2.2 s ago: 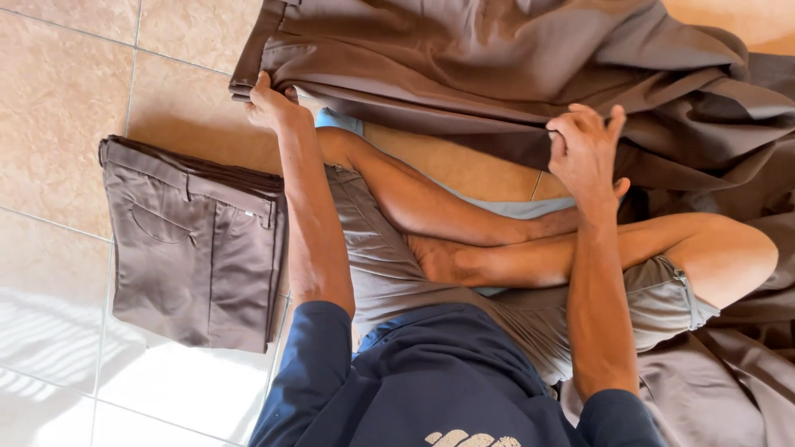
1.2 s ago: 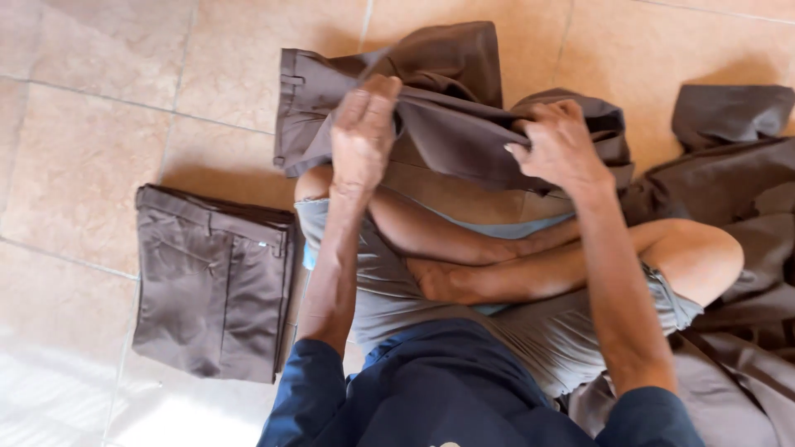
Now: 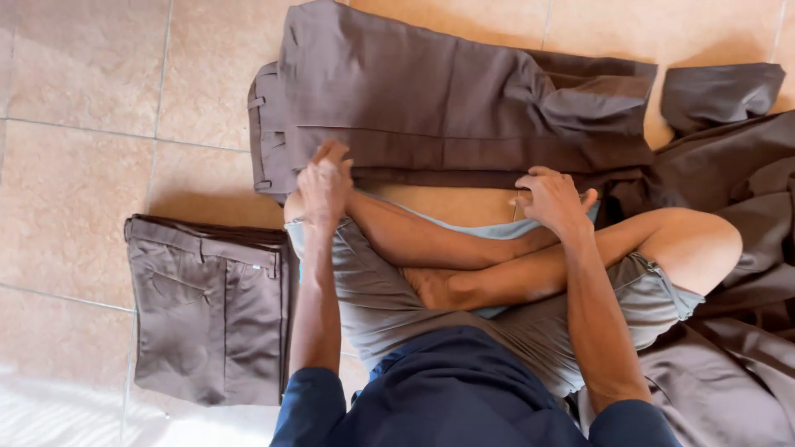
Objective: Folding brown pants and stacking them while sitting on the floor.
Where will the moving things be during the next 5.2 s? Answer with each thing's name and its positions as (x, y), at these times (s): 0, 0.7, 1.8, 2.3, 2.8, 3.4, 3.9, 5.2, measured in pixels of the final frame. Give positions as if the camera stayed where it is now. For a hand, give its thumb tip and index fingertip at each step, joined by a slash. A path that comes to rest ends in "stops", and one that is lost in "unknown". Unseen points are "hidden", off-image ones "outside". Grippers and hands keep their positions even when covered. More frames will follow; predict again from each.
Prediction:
brown pants: (441, 106) (385, 107) (377, 118) (390, 113) (384, 104) (391, 112) (381, 122) (372, 140)
left hand: (355, 158)/(350, 157) (361, 171)/(351, 138) (379, 175)/(374, 162) (373, 163)/(369, 148) (380, 163)/(381, 156) (366, 154)/(353, 163) (341, 171)/(335, 175) (374, 172)/(375, 173)
right hand: (522, 198)/(522, 187) (543, 156)/(565, 140) (568, 127)/(581, 92) (593, 129)/(597, 128) (587, 104)/(595, 113) (593, 119)/(598, 115) (576, 117)/(578, 103) (563, 125)/(568, 113)

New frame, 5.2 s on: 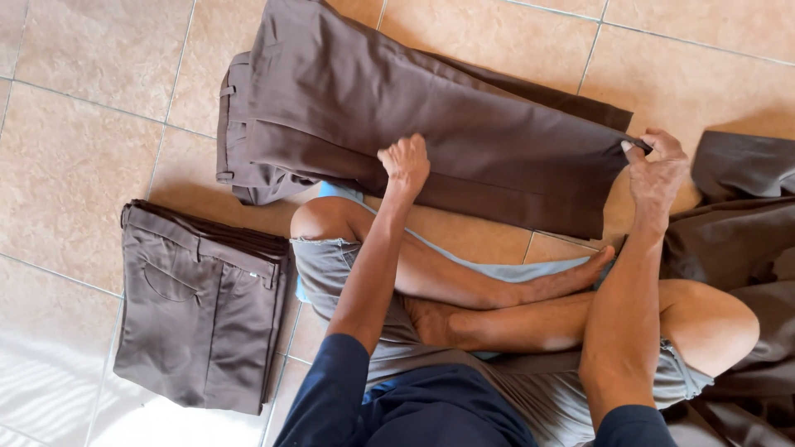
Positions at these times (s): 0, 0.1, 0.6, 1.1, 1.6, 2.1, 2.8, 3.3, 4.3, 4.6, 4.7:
brown pants: (422, 122) (431, 128) (406, 137) (382, 130) (385, 112) (394, 127) (393, 119) (405, 108) (399, 104) (401, 108) (390, 110)
left hand: (415, 154)/(416, 155) (425, 120)/(427, 116) (428, 72)/(428, 68) (438, 112)/(415, 77) (515, 197)/(509, 165) (506, 202)/(514, 190) (505, 212)/(509, 195) (508, 211)/(506, 196) (402, 53)/(417, 35) (392, 51)/(397, 44) (345, 65)/(349, 56)
right hand: (629, 147)/(639, 135) (628, 149)/(635, 137) (615, 133)/(621, 138) (571, 153)/(593, 160) (572, 167)/(579, 171) (564, 143)/(576, 145) (571, 117)/(597, 94) (602, 131)/(604, 112) (613, 154)/(628, 138) (617, 156)/(632, 141) (619, 168)/(630, 152)

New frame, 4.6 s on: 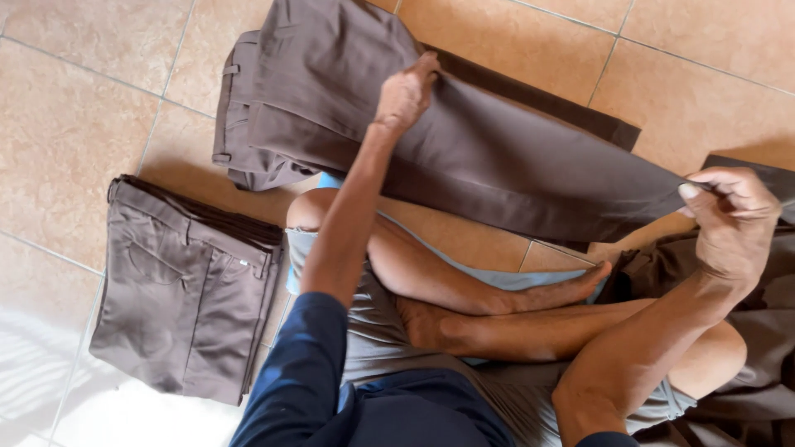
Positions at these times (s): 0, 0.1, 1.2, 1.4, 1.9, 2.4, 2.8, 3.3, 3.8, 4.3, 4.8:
brown pants: (441, 137) (435, 143) (410, 106) (415, 94) (424, 82) (414, 100) (414, 92) (441, 87) (446, 94) (433, 75) (381, 66)
left hand: (429, 78)/(435, 70) (387, 95)/(393, 87) (443, 154)/(418, 112) (453, 146)/(427, 102) (449, 124)/(440, 102) (432, 43)/(434, 33) (437, 58)/(442, 24) (436, 160)/(438, 151) (450, 165)/(451, 152) (451, 168)/(450, 165) (459, 183)/(459, 175)
right hand: (682, 190)/(700, 176) (686, 204)/(699, 188) (594, 156)/(611, 155) (594, 154)/(607, 154) (603, 161)/(614, 166) (595, 180)/(598, 184) (602, 172)/(611, 179) (638, 153)/(651, 165) (644, 151)/(648, 164) (637, 61)/(653, 60) (494, 109)/(513, 117)

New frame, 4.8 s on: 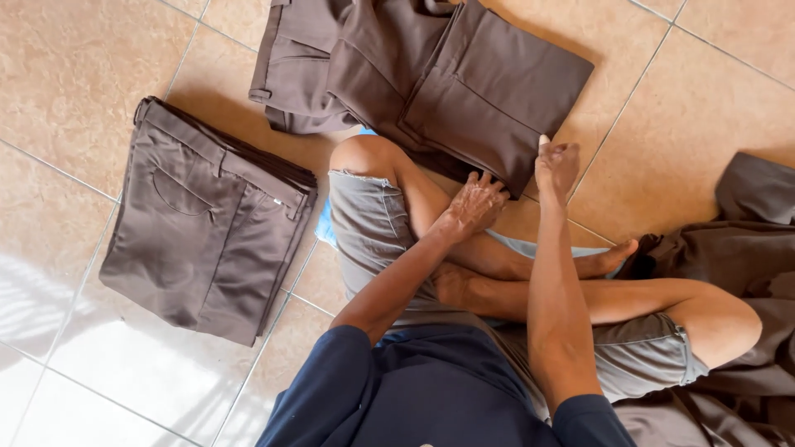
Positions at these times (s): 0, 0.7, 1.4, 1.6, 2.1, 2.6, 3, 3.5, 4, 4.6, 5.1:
brown pants: (435, 81) (527, 115) (526, 126) (526, 126) (491, 140) (496, 134) (513, 130) (514, 135) (528, 125) (532, 118) (540, 122)
left hand: (500, 206)/(501, 198) (519, 180)/(519, 165) (466, 178)/(450, 142) (469, 169)/(448, 134) (528, 174)/(510, 164) (515, 190)/(507, 184) (514, 189)/(502, 160) (449, 85)/(426, 63) (404, 18)/(393, 37) (451, 5)/outside (468, 91)/(433, 55)
right hand: (542, 137)/(558, 147) (712, 205)/(750, 212) (681, 200)/(700, 197) (692, 183)/(706, 195) (706, 180)/(688, 193) (669, 189)/(678, 201) (681, 210)/(702, 212) (601, 183)/(636, 161) (547, 197)/(583, 167) (548, 191)/(584, 160) (549, 196)/(586, 166)

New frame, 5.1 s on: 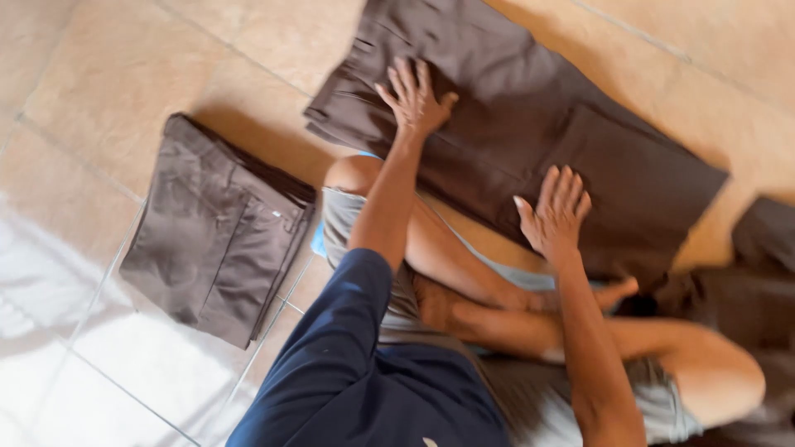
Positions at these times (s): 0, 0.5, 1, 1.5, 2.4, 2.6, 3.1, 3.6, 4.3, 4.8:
brown pants: (515, 130) (482, 157) (512, 162) (449, 135) (497, 125) (506, 131) (509, 127) (511, 131) (488, 43) (492, 123)
left hand: (452, 98)/(419, 63) (516, 219)/(519, 190) (524, 232)/(522, 198) (481, 208)/(503, 205) (462, 190)/(465, 191) (430, 133)/(418, 132) (412, 121)/(398, 122) (432, 125)/(415, 122) (565, 62)/(590, 47) (444, 180)/(430, 157)
right hand: (521, 201)/(556, 173) (641, 234)/(666, 238) (711, 239)/(726, 238) (518, 68)/(524, 62) (565, 186)/(579, 195) (589, 188)/(592, 202) (570, 181)/(582, 198) (565, 185)/(580, 204) (580, 196)/(578, 210) (552, 184)/(544, 200)

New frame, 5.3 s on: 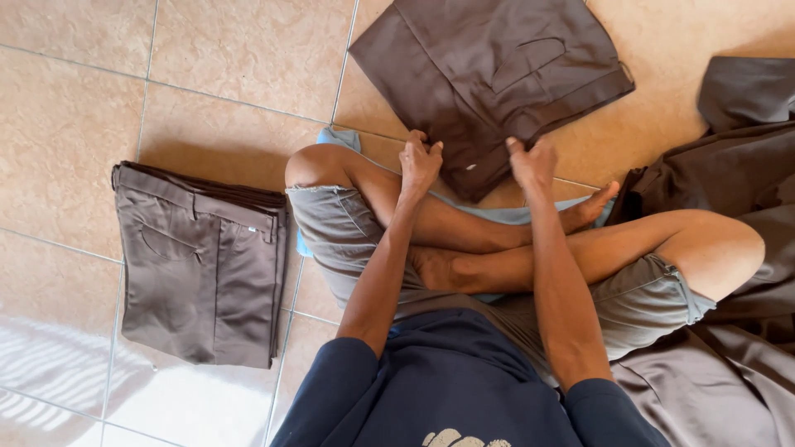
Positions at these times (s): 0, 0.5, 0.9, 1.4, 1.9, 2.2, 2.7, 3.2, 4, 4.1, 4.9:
brown pants: (491, 75) (485, 67) (487, 71) (509, 76) (540, 70) (539, 69) (534, 68) (522, 71) (511, 83) (503, 85) (492, 79)
left hand: (439, 144)/(429, 139) (386, 92)/(359, 81) (377, 82)/(368, 77) (459, 184)/(448, 178) (409, 65)/(393, 54) (410, 60)/(401, 62) (387, 55)/(381, 67) (415, 101)/(373, 99) (451, 121)/(451, 87) (439, 108)/(437, 74) (463, 125)/(427, 81)
right hand: (516, 139)/(535, 136) (543, 121)/(562, 127) (545, 121)/(553, 125) (620, 75)/(658, 59) (530, 123)/(569, 104) (529, 126)/(568, 107) (526, 125)/(564, 107) (521, 131)/(559, 109) (584, 154)/(614, 154) (562, 161)/(595, 163) (546, 127)/(575, 103)

